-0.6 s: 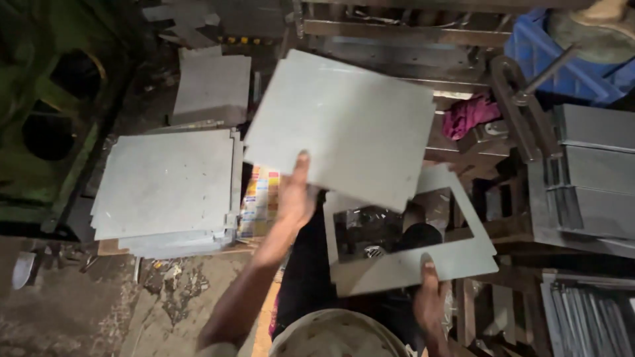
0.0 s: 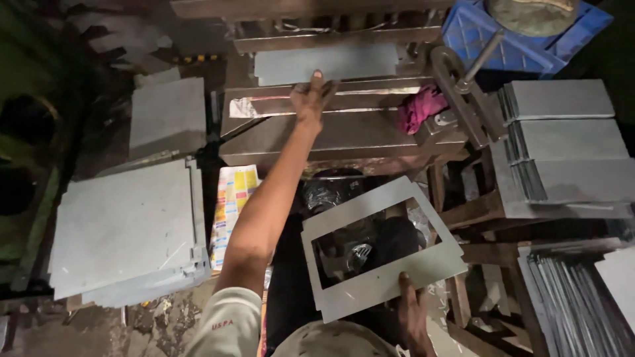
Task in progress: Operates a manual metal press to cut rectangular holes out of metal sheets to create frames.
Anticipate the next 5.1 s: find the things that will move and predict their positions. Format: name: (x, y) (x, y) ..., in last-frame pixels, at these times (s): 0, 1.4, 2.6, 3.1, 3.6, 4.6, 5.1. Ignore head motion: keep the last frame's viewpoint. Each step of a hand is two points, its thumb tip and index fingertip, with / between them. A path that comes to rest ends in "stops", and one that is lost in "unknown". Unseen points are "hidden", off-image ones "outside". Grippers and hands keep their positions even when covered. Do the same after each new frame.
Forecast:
grey metal frame with rectangular hole: (382, 248) (586, 314) outside (634, 260) stops
grey notched metal sheet: (325, 63) (345, 63) stops
grey notched metal sheet: (124, 226) (124, 226) (124, 226) (124, 226) (124, 226) (132, 200) (180, 215)
left hand: (318, 72)/(321, 78) (327, 202)/(332, 196) (276, 224)/(280, 217) unknown
right hand: (404, 274)/(414, 259) (554, 349)/(542, 340) (608, 302)/outside (489, 255)/(527, 250) (366, 254)/(379, 237) (355, 241)/(360, 230) (357, 264)/(368, 249)

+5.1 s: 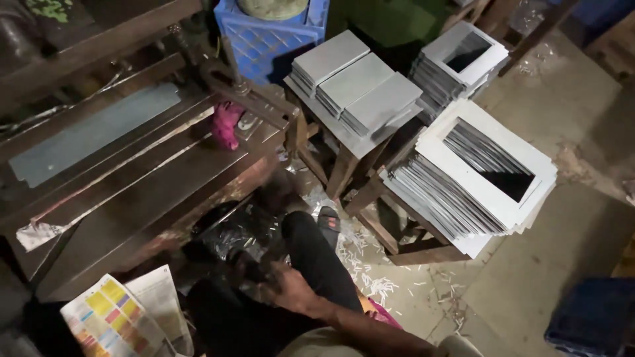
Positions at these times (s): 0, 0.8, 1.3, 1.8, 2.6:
grey notched metal sheet: (95, 134) (95, 134) (98, 151) (244, 234) (260, 259)
grey notched metal sheet: outside outside (122, 353) (113, 199) (86, 136)
right hand: (262, 289)/(262, 269) (140, 146)/(142, 170) (142, 154)/(142, 153) (286, 243)/(282, 232) (302, 263)/(304, 256)

